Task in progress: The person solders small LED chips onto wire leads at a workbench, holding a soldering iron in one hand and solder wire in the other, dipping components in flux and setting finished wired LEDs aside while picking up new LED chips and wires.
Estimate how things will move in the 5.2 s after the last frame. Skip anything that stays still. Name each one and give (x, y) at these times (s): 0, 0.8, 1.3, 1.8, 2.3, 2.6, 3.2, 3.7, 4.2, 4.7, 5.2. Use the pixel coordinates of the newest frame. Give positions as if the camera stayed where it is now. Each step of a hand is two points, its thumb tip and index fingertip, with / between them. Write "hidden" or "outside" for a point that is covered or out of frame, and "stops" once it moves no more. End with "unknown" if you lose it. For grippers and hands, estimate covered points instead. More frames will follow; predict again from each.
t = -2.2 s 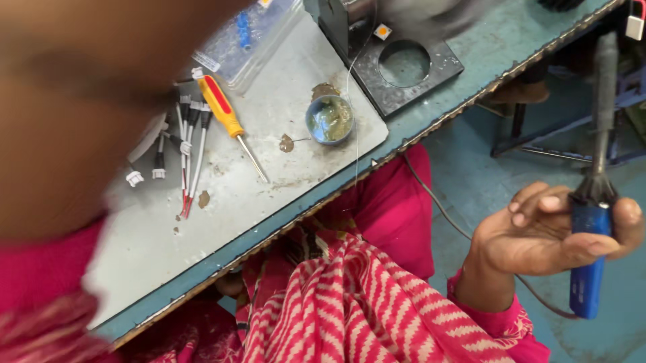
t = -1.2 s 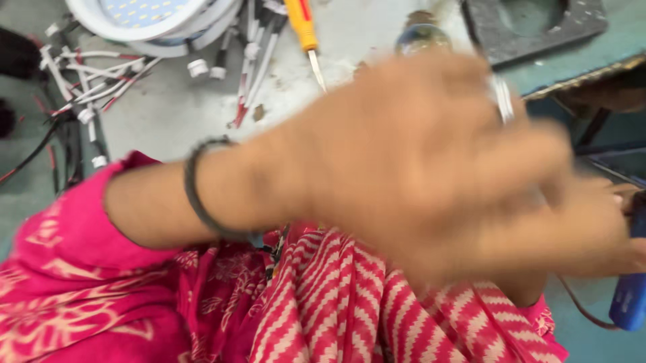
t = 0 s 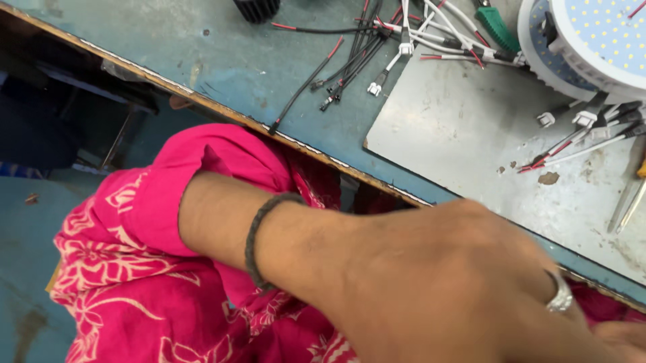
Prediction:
black finned heat sink with wire lead: (257, 8) (257, 8) (326, 27) (400, 47) (474, 131) (483, 152) (506, 166) (488, 160) (484, 160) (487, 161) (489, 162)
small blue flux tin: outside outside outside outside outside outside (610, 257) (586, 255) (583, 251) stops

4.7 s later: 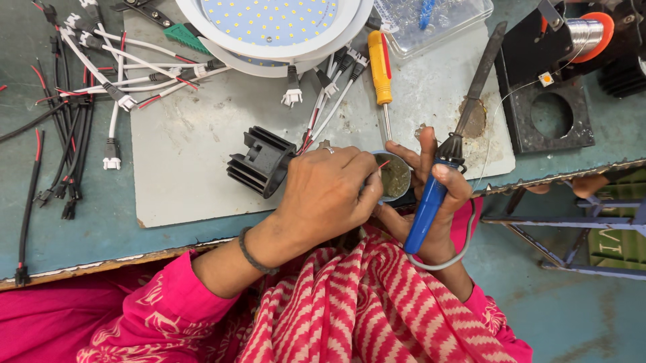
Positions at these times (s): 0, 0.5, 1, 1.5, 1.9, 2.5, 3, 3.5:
blue soldering iron: (448, 159) (446, 158) (446, 158) (446, 158) (443, 158) (449, 156) (544, 129) (583, 152)
black finned heat sink with wire lead: (261, 161) (262, 161) (261, 162) (259, 163) (260, 162) (260, 158) (244, 162) (220, 153)
small blue flux tin: (390, 176) (388, 176) (388, 177) (387, 176) (386, 176) (389, 174) (472, 141) (466, 145)
left hand: (376, 174)/(367, 172) (377, 174)/(369, 172) (376, 172)/(368, 170) (372, 174)/(363, 175) (374, 175)/(363, 174) (365, 163)/(356, 161) (350, 149)/(344, 147) (323, 135)/(313, 139)
right hand: (365, 201)/(429, 175) (365, 200)/(426, 175) (363, 203)/(426, 175) (363, 201)/(426, 175) (364, 202)/(424, 175) (367, 197)/(432, 166) (438, 152)/(522, 131) (525, 166)/(588, 147)

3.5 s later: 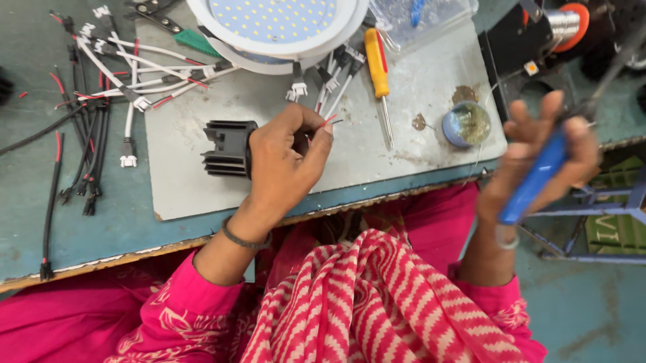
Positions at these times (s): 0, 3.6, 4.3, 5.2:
black finned heat sink with wire lead: (229, 148) (155, 100) stops
clear plastic LED chip tray: (422, 15) hidden (297, 149) (249, 136)
small square LED chip: hidden hidden (355, 158) (341, 152)
left hand: (326, 127)/(317, 130) (279, 127)/(230, 87) (316, 203)/(319, 152) (249, 234)/(274, 157)

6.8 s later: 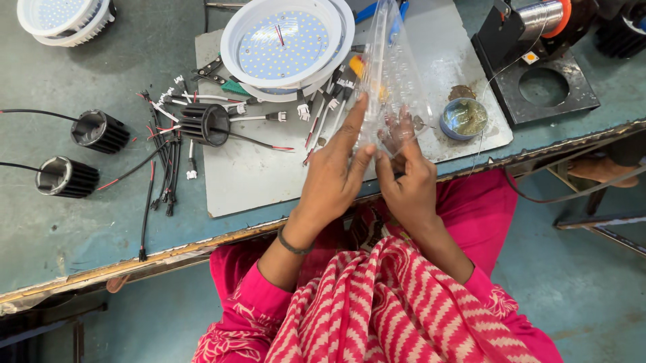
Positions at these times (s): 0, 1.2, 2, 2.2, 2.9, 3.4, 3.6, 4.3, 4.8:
black finned heat sink with wire lead: (204, 124) (204, 124) (204, 124) (204, 124) (204, 124) (204, 124) (204, 124) (215, 120) (243, 147)
clear plastic LED chip tray: (392, 86) (450, 170) (392, 224) (347, 233) hidden hidden hidden hidden hidden
small square LED chip: hidden (369, 141) (369, 141) (369, 141) (369, 141) (369, 141) (369, 141) (368, 140) (354, 157)
left hand: (371, 146)/(358, 98) (424, 221)/(416, 173) (374, 242)/(383, 232) (331, 237)/(336, 222) (289, 167)/(297, 164) (328, 243)/(332, 241) (265, 267)/(275, 256) (274, 142)/(273, 138) (313, 174)/(315, 164)
right hand: (382, 153)/(406, 112) (449, 230)/(456, 222) (428, 209)/(423, 201) (375, 211)/(376, 194) (383, 233)/(377, 216) (439, 256)/(429, 246) (462, 220)/(453, 210) (385, 143)/(377, 130) (374, 161)/(363, 142)

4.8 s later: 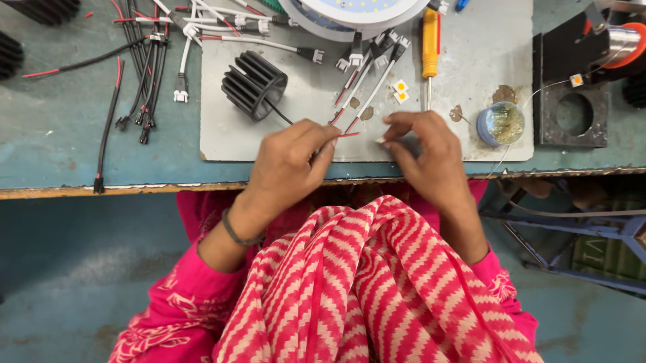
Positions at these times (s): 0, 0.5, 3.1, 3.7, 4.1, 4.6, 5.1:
blue soldering iron: hidden hidden hidden (484, 177) (462, 176) (469, 181) (450, 180)
black finned heat sink with wire lead: (254, 85) (267, 95) (269, 102) stops
small square LED chip: (384, 139) (368, 148) stops
left hand: (332, 142)/(338, 132) (350, 159)/(349, 154) (352, 166)/(350, 158) stops
right hand: (392, 143)/(391, 121) (395, 155)/(397, 144) outside/(628, 209) (510, 168)/(526, 170) (480, 167)/(487, 172) (487, 175)/(500, 175) (460, 172)/(466, 176)

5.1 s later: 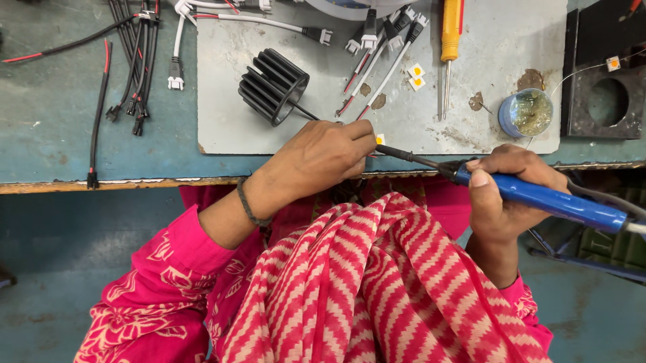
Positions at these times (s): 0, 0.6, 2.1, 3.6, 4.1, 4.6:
blue soldering iron: (466, 174) (571, 170) (565, 183) (566, 168) (545, 175) (497, 172)
right hand: (478, 168)/(483, 170) (596, 170)/(596, 169) (583, 176)/(582, 182) (606, 202)/(588, 165) (581, 192)/(565, 171) (520, 162)/(507, 166)

